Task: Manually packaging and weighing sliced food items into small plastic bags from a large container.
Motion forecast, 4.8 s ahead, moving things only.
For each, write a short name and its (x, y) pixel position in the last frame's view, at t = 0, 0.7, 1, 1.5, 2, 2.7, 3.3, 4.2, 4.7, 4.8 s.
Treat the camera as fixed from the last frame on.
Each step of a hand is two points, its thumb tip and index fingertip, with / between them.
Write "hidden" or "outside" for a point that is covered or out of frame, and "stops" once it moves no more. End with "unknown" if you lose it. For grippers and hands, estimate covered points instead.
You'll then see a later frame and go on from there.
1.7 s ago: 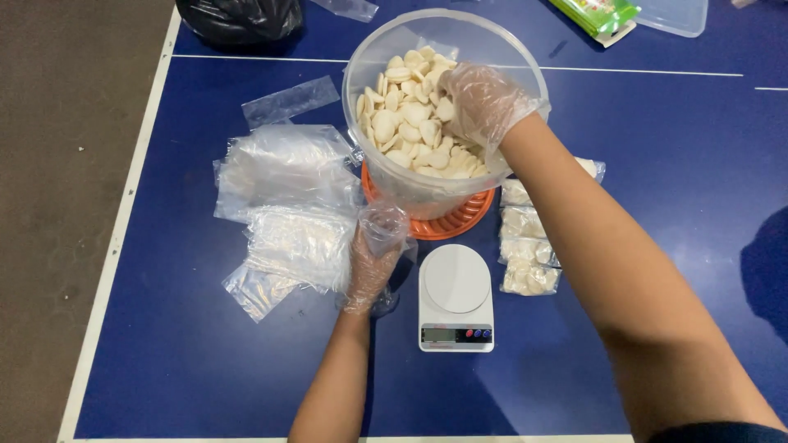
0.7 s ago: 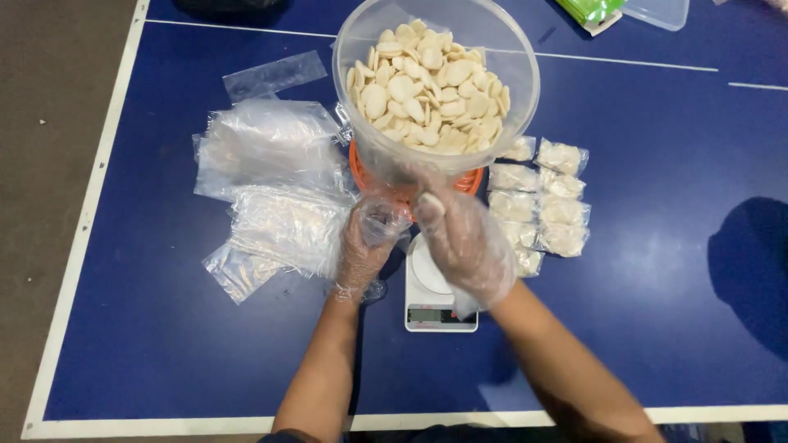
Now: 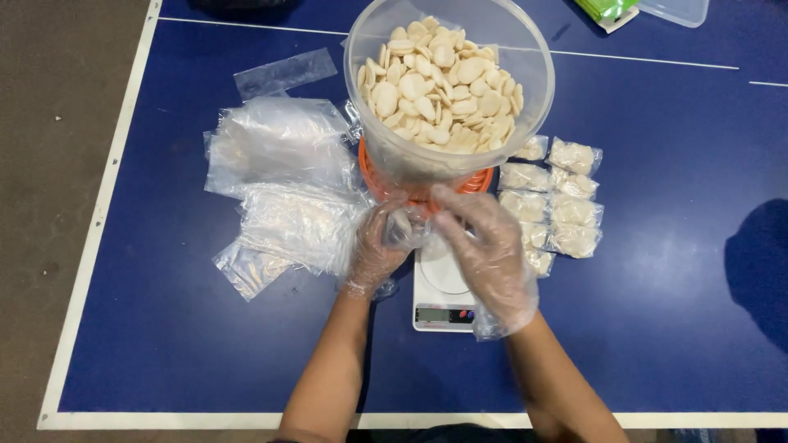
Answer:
small clear plastic bag: (404, 228) (395, 213) (396, 213) (396, 213) (395, 213) (396, 221) (399, 212) stops
pale oval food slice: hidden hidden hidden hidden (439, 74) (399, 221) stops
left hand: (427, 229)/(407, 198) (412, 214)/(397, 194) (411, 212)/(404, 199) (411, 214)/(404, 198) (408, 211)/(403, 199) (421, 226)/(404, 197) (416, 209)/(405, 195) (415, 216)/(398, 192) stops
right hand: (419, 220)/(424, 193) (441, 116)/(434, 107) (430, 109)/(437, 122) (458, 104)/(457, 120) (433, 75)/(446, 77) (401, 214)/(407, 208) (484, 115)/(476, 97) (445, 80)/(476, 70) (497, 46)/(503, 63) (518, 88)/(495, 21)

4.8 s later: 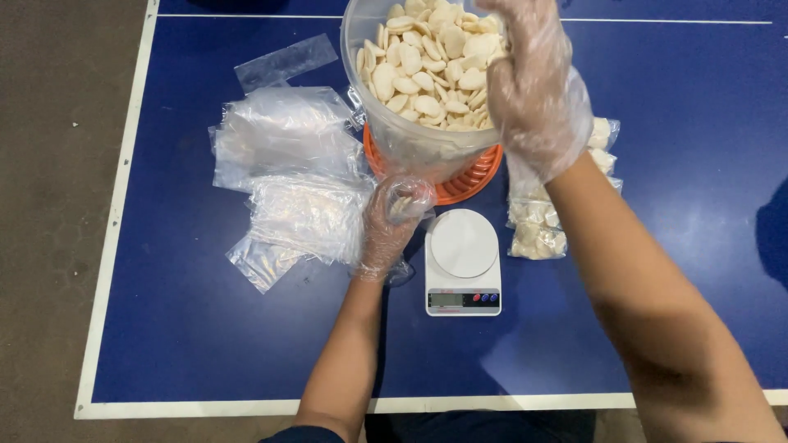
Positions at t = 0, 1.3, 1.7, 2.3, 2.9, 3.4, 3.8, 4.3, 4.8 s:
pale oval food slice: hidden hidden hidden (465, 37) (405, 207) hidden hidden hidden hidden
pale oval food slice: hidden hidden hidden hidden hidden hidden hidden (484, 23) (416, 200)
right hand: (521, 58)/outside (462, 143)/(418, 103) (434, 118)/(422, 98) (477, 50)/(481, 33) (445, 189)/(439, 172) (451, 124)/(423, 60) (435, 82)/(448, 89) (502, 29)/(501, 20) (424, 205)/(433, 200)

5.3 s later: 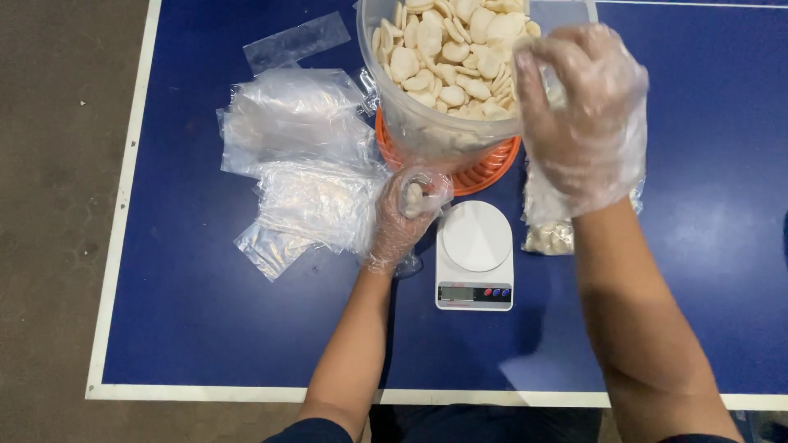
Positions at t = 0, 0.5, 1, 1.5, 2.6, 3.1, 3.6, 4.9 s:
pale oval food slice: hidden hidden (469, 50) (510, 68) (421, 189) (420, 188) (422, 189) hidden
pale oval food slice: hidden hidden hidden hidden hidden hidden (446, 8) (424, 189)
right hand: (520, 43)/(534, 52) (479, 90)/(469, 60) (465, 50)/(507, 77) (520, 81)/(530, 76) (487, 93)/(474, 35) (440, 88)/(431, 64) (448, 16)/outside (461, 87)/(463, 13)

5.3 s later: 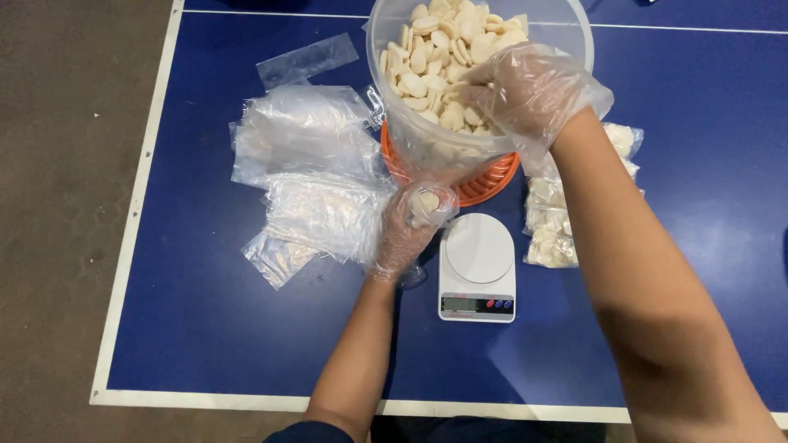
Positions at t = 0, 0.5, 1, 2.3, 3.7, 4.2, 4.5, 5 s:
pale oval food slice: (459, 85) (472, 41) (427, 209) hidden hidden hidden hidden hidden
pale oval food slice: hidden hidden hidden hidden (464, 39) (422, 210) (424, 211) (421, 201)
right hand: (459, 91)/(467, 88) (474, 38)/(480, 36) (440, 210)/(445, 205) (455, 132)/(457, 112) (465, 42)/(477, 41) (443, 221)/(444, 215) (442, 218)/(435, 209) (493, 99)/(495, 21)

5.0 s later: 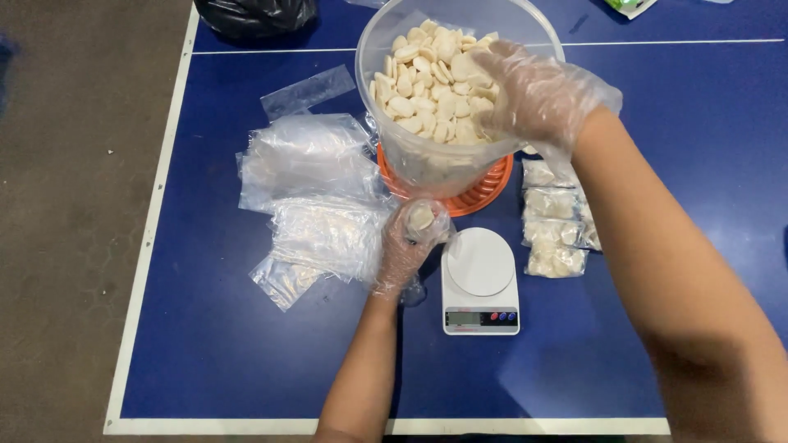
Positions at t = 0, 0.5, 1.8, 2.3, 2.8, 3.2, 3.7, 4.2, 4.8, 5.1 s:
pale oval food slice: hidden hidden hidden hidden hidden (437, 74) (434, 230) hidden hidden hidden
right hand: (480, 120)/(477, 50) (496, 123)/(478, 110) (427, 225)/(429, 217) (470, 105)/(475, 112) (454, 127)/(457, 129) (440, 78)/(453, 72) (447, 241)/(447, 242) (510, 120)/(503, 116) (483, 124)/(483, 128) (497, 123)/(475, 103)

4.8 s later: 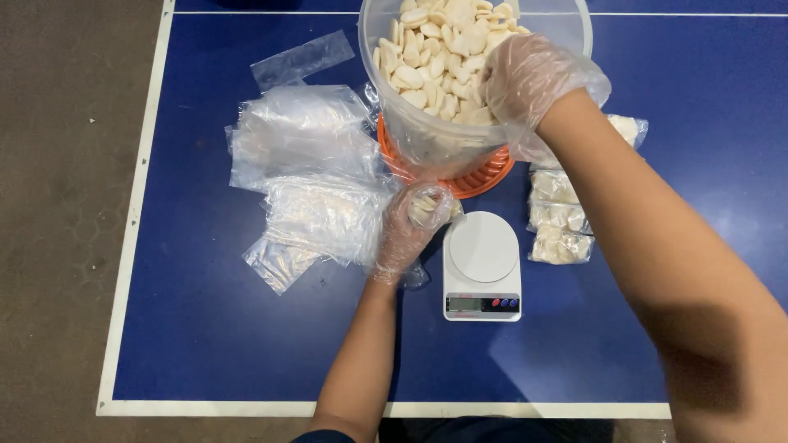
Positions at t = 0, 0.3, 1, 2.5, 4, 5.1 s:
small clear plastic bag: (430, 207) (429, 207) (428, 209) (410, 199) (414, 200) (421, 205)
white digital kitchen scale: (483, 266) (483, 266) (483, 266) (463, 254) (474, 253) (474, 253)
large clear tub of food slices: (473, 60) (473, 60) (473, 60) (473, 60) (485, 75) (484, 80)
pale oval food slice: hidden hidden (436, 194) (398, 201) (402, 202) (411, 207)
left hand: (443, 206)/(435, 189) (445, 203)/(437, 189) (452, 212)/(437, 183) (423, 183)/(407, 171) (424, 187)/(414, 180) (439, 193)/(417, 175)
right hand: (494, 97)/(494, 102) (508, 97)/(485, 74) (445, 211)/(443, 200) (427, 232)/(459, 189) (519, 93)/(516, 77) (486, 196)/(489, 185)

